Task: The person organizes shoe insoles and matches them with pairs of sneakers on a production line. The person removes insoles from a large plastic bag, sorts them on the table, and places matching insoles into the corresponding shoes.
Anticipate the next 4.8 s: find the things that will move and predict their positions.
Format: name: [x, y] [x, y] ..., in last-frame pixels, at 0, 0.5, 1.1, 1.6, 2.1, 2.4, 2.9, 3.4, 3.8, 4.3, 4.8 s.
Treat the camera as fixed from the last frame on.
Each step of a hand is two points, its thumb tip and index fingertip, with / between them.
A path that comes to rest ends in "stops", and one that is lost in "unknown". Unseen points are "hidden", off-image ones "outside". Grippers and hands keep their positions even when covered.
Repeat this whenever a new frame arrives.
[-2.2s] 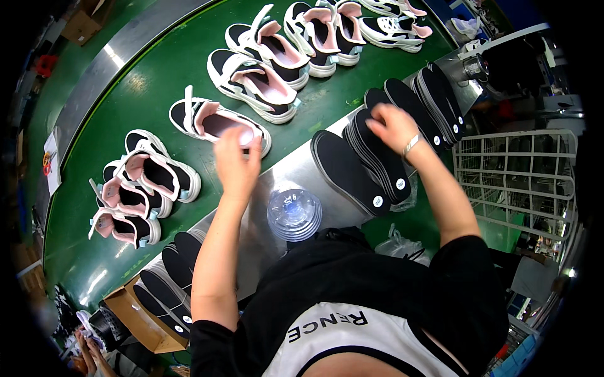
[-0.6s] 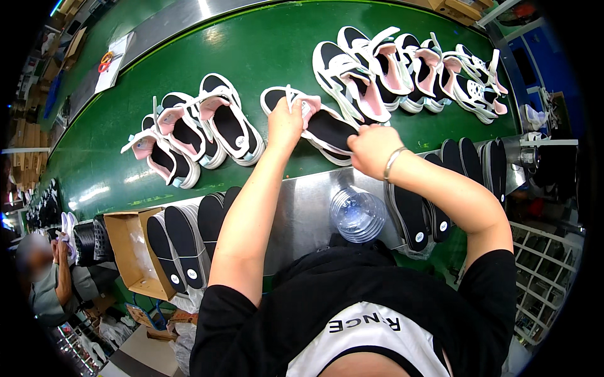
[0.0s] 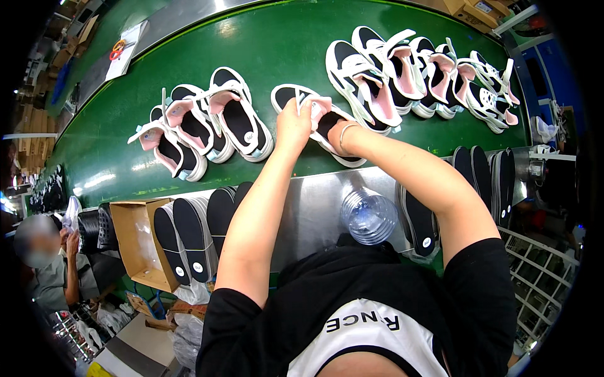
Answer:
black and white sneaker with pink lining: [316, 124] [318, 124] [321, 125] [321, 131] [280, 104] stops
black and white sneaker with pink lining: [362, 88] [362, 88] [362, 88] [362, 88] [362, 88] [360, 87] [362, 106] [354, 109] [356, 111] [360, 111] [360, 116]
black insole: [327, 127] [330, 127] [338, 136] [332, 140] [284, 111] stops
black insole: [420, 221] [420, 221] [420, 221] [420, 221] [434, 198] [432, 194] [430, 141] [375, 114] [381, 116] [374, 117] [375, 116]
left hand: [309, 102]/[307, 105] [309, 100]/[306, 104] [323, 104]/[329, 107] [302, 121]/[307, 116] [267, 72]/[265, 62] [385, 135]/[378, 122] [388, 112]/[379, 94] [363, 81]/[366, 90] [364, 83]/[366, 93] [362, 90]/[364, 91] [363, 84]/[366, 93]
right hand: [339, 147]/[338, 142] [349, 153]/[347, 148] [327, 115]/[325, 124] [400, 189]/[398, 188] [427, 205]/[436, 193] [423, 217]/[439, 206] [438, 166]/[442, 165] [382, 130]/[382, 124] [396, 134]/[396, 134] [379, 131]/[369, 125] [386, 138]/[383, 133]

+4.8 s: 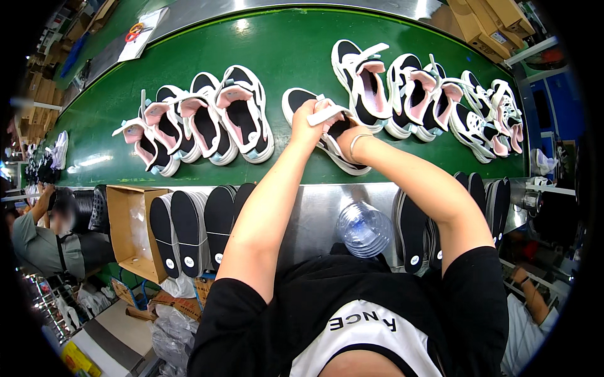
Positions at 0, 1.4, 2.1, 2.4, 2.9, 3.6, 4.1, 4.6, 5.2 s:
black and white sneaker with pink lining: [326, 130] [290, 112] stops
black and white sneaker with pink lining: [362, 84] [357, 103] [353, 130] stops
black insole: [339, 132] [288, 123] stops
black insole: hidden [451, 215] [382, 158] [387, 151] [367, 136] [366, 136] [368, 141] [374, 149] [370, 135]
left hand: [326, 99]/[331, 108] [379, 151]/[378, 139] [359, 113]/[349, 112] [355, 113]/[344, 112] [357, 116]/[347, 112] [355, 114]/[345, 111] [352, 114]/[344, 115] [366, 112]/[371, 117] [342, 98]/[344, 105]
right hand: [350, 155]/[350, 149] [442, 232]/[456, 224] [374, 155]/[377, 150] [400, 182]/[402, 167] [370, 153]/[369, 149] [372, 160]/[369, 154] [378, 175]/[371, 168] [369, 126]/[366, 132] [396, 153]/[393, 158]

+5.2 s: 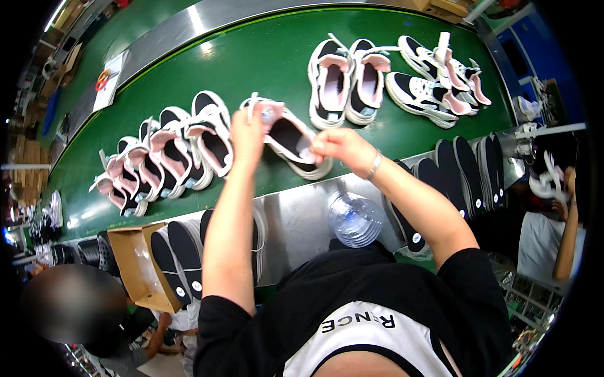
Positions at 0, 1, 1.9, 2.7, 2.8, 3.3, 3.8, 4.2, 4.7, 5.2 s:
black and white sneaker with pink lining: [286, 138] [367, 74] stops
black and white sneaker with pink lining: [329, 83] [329, 83] [329, 83] [412, 97] [411, 96] [453, 90] stops
black insole: [288, 138] [255, 136] [255, 136] hidden hidden hidden hidden hidden hidden hidden
clear plastic water bottle: [355, 220] [334, 215] [203, 292] hidden hidden hidden hidden hidden hidden hidden
left hand: [257, 109]/[263, 115] [322, 236]/[314, 228] [192, 240]/[180, 224] [422, 99]/[393, 102] [423, 91]/[394, 93] [445, 121]/[438, 96] [456, 174]/[463, 153] [456, 172]/[463, 152] [482, 162]/[499, 146] [484, 155]/[490, 137]
right hand: [314, 149]/[315, 155] [435, 224]/[435, 215] [425, 224]/[425, 217] [494, 180]/[499, 177] [492, 180]/[497, 176] [484, 183]/[483, 181] [483, 187]/[483, 182] [494, 180]/[507, 171] [483, 178]/[497, 165] [491, 172]/[491, 175]

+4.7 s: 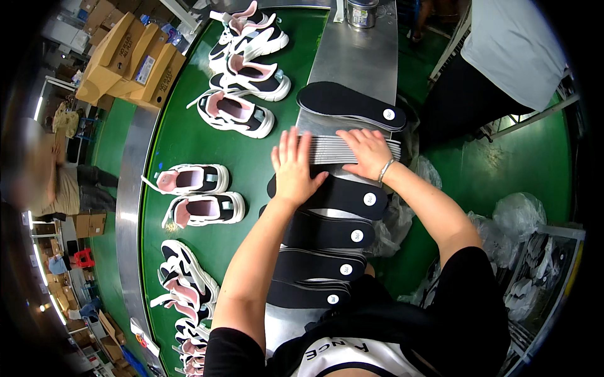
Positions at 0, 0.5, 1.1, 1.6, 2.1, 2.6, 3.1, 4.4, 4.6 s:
stack of black insoles: [343, 150] [342, 139] [353, 134] stops
stack of black insoles: [351, 106] [351, 106] [345, 92] [356, 97] [358, 91] [355, 88] [359, 78] [386, 84] [365, 91]
left hand: [319, 171]/[304, 134] [308, 168]/[288, 144] [321, 203]/[298, 177] [329, 114]/[314, 81] [322, 106]/[317, 85] [324, 100]/[324, 87] [328, 83]/[335, 72] [295, 147]/[280, 127] [327, 194]/[310, 169]
right hand: [350, 163]/[341, 131] [347, 149]/[359, 137] [362, 109]/[366, 89] [369, 112]/[369, 85] [366, 87]/[367, 81] [362, 87]/[365, 89] [373, 78]/[369, 69] [391, 86]/[389, 69] [367, 88]/[367, 79]

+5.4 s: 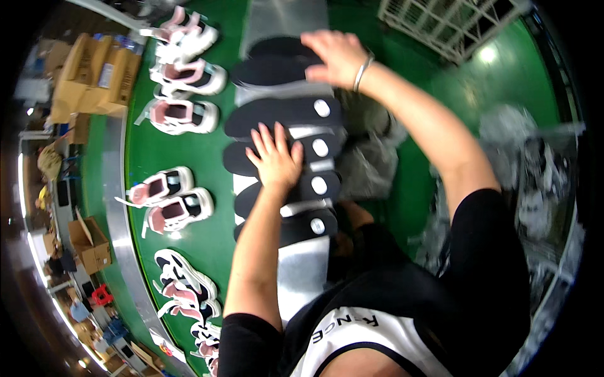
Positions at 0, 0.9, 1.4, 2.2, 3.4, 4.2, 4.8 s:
large clear plastic bag: [366, 168] [366, 168] [366, 168] [360, 167] [394, 167] [393, 174] [387, 156]
thick stack of black insoles with white edges: hidden hidden hidden hidden [382, 163] [384, 164] [406, 163]
right hand: [316, 73]/[309, 39] [406, 228]/[406, 227] [371, 210]/[367, 209] [365, 186]/[359, 185] [379, 166]/[382, 164] [381, 164]/[378, 166] [423, 169]/[411, 173]

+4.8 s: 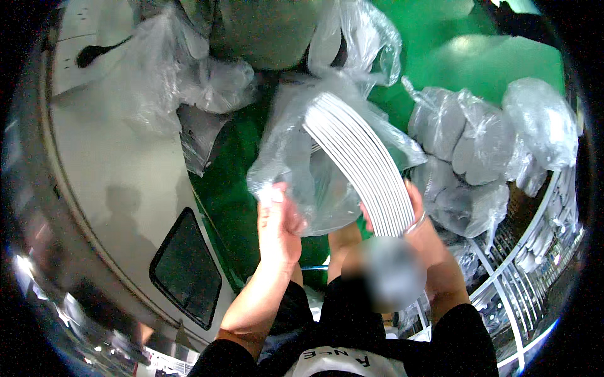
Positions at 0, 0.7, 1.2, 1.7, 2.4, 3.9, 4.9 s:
large clear plastic bag: [316, 160] [302, 211] [294, 167] [259, 233] [315, 299] [366, 335] [204, 356]
thick stack of black insoles with white edges: [363, 165] [385, 328] hidden hidden hidden hidden hidden
left hand: [274, 197]/[284, 187] [399, 341]/[394, 241] [310, 376]/[323, 297] outside/[272, 331] unknown
right hand: [399, 183]/[372, 183] [416, 347]/[448, 271] unknown

